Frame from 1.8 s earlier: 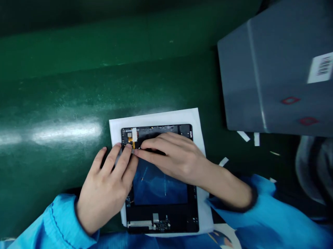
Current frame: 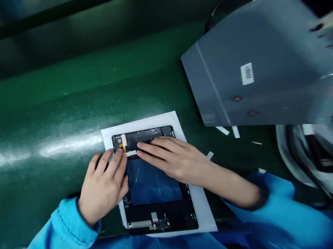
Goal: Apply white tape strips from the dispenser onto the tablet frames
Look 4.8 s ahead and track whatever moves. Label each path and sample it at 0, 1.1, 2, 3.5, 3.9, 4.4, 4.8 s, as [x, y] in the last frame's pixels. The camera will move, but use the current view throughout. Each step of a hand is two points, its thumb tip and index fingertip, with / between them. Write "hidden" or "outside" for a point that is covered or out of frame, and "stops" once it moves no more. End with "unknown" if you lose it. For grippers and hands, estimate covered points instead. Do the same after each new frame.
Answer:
black tablet frame on white foam sheet: [153, 180] [132, 186] hidden outside stops
black tablet frame on white foam sheet: hidden hidden hidden [134, 181] [126, 177] [129, 176] [133, 177]
white tape strip: [131, 153] outside stops
white tape strip: hidden hidden hidden hidden outside outside [109, 150]
left hand: [125, 174]/[128, 155] [100, 173]/[97, 169] unknown
right hand: [155, 156]/[139, 154] [168, 175]/[154, 171] unknown

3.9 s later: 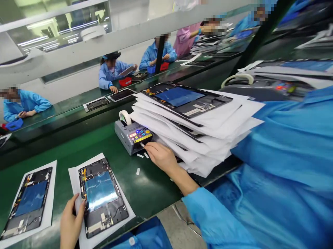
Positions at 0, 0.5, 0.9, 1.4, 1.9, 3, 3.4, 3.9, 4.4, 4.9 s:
black tablet frame on white foam sheet: [101, 195] [104, 196] [107, 198] [109, 196] [109, 195] [108, 198] stops
white tape strip: [143, 145] [133, 204] [87, 170] [91, 170] [88, 167] [88, 171] stops
left hand: [85, 203]/[80, 195] [81, 201]/[79, 191] [91, 187]/[91, 178] [95, 191]/[92, 181] [94, 186]/[92, 177] [92, 184]/[92, 176] [92, 185]/[92, 176] [96, 190]/[94, 178] [92, 187]/[92, 175] [91, 188]/[90, 176]
right hand: [145, 151]/[144, 147] [147, 208]/[140, 208] [96, 172]/[93, 173] [99, 172]/[97, 172] [95, 172]/[93, 171] [95, 177]/[93, 175] [94, 177]/[93, 177] [104, 189]/[100, 187] [150, 154]/[147, 147] [157, 157]/[153, 156]

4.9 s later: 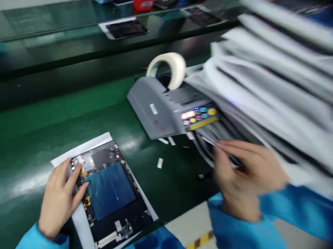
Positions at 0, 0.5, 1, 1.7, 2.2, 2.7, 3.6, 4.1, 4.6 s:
white tape strip: [209, 141] [97, 192] [93, 188] [98, 200] [93, 195] [91, 177] [90, 176] [91, 174] [89, 170]
left hand: [83, 182]/[80, 165] [87, 194]/[87, 182] [89, 194]/[90, 180] [89, 193]/[90, 180] [88, 194]/[91, 179] [90, 193]/[92, 178] [90, 193]/[92, 179] [89, 191]/[89, 174] [87, 190]/[90, 172]
right hand: [206, 150]/[207, 151] [97, 186]/[93, 176] [94, 180]/[88, 168] [99, 192]/[94, 181] [93, 189]/[89, 175] [95, 174]/[87, 172] [96, 170]/[91, 175] [94, 173]/[91, 173] [172, 161]/[168, 152]

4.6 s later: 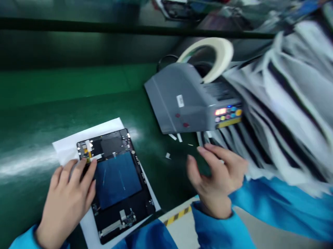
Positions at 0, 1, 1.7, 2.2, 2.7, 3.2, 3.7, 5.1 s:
white tape strip: hidden [137, 160] [140, 162] [140, 162] [139, 161] [132, 161] [132, 161] [136, 175]
left hand: [93, 179]/[97, 160] [123, 147]/[121, 145] [128, 147]/[133, 143] [130, 146]/[133, 144] [127, 148]/[130, 144] [126, 150]/[128, 144] [127, 149]/[128, 143] [124, 157]/[128, 146]
right hand: [186, 155]/[194, 145] [143, 156]/[138, 154] [146, 157]/[138, 156] [146, 157]/[138, 156] [144, 156]/[137, 153] [135, 154]/[130, 141] [134, 154]/[130, 141] [140, 168]/[138, 162]

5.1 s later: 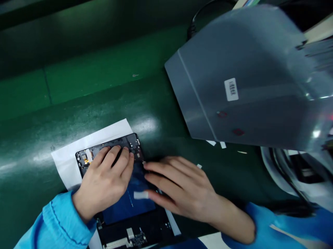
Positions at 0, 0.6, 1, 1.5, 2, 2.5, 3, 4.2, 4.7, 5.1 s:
black tablet frame on white foam sheet: [122, 195] [122, 195] [122, 195] [122, 195] [122, 195] [122, 195] [123, 212] outside hidden hidden
white tape strip: [141, 195] [133, 225] [125, 218] [143, 209] [132, 150] [132, 152] [134, 157] hidden hidden hidden
left hand: [128, 168]/[133, 156] [127, 168]/[131, 155] [128, 168]/[133, 153] [125, 169]/[131, 155] [126, 169]/[132, 156] [126, 169]/[131, 155] [103, 185]/[100, 169] unknown
right hand: [146, 188]/[145, 179] [130, 217]/[146, 207] [125, 212]/[135, 196] [146, 194]/[143, 186] [141, 157]/[134, 151] [143, 158]/[133, 150] [145, 186]/[138, 168] unknown

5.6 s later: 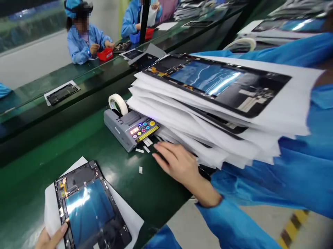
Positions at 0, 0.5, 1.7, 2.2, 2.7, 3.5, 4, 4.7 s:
black tablet frame on white foam sheet: [136, 172] [97, 215] [96, 219] [96, 215] stops
white tape strip: [148, 142] [161, 148] [74, 193] [73, 188] [72, 189] [74, 186] stops
white tape strip: hidden hidden hidden hidden hidden hidden [154, 147] [87, 217]
right hand: [158, 156]/[153, 149] [164, 152]/[158, 149] [82, 192]/[81, 193] [81, 190]/[79, 188] [81, 191]/[78, 187] [118, 195]/[107, 190] [157, 150]/[151, 147] [88, 212]/[88, 200]

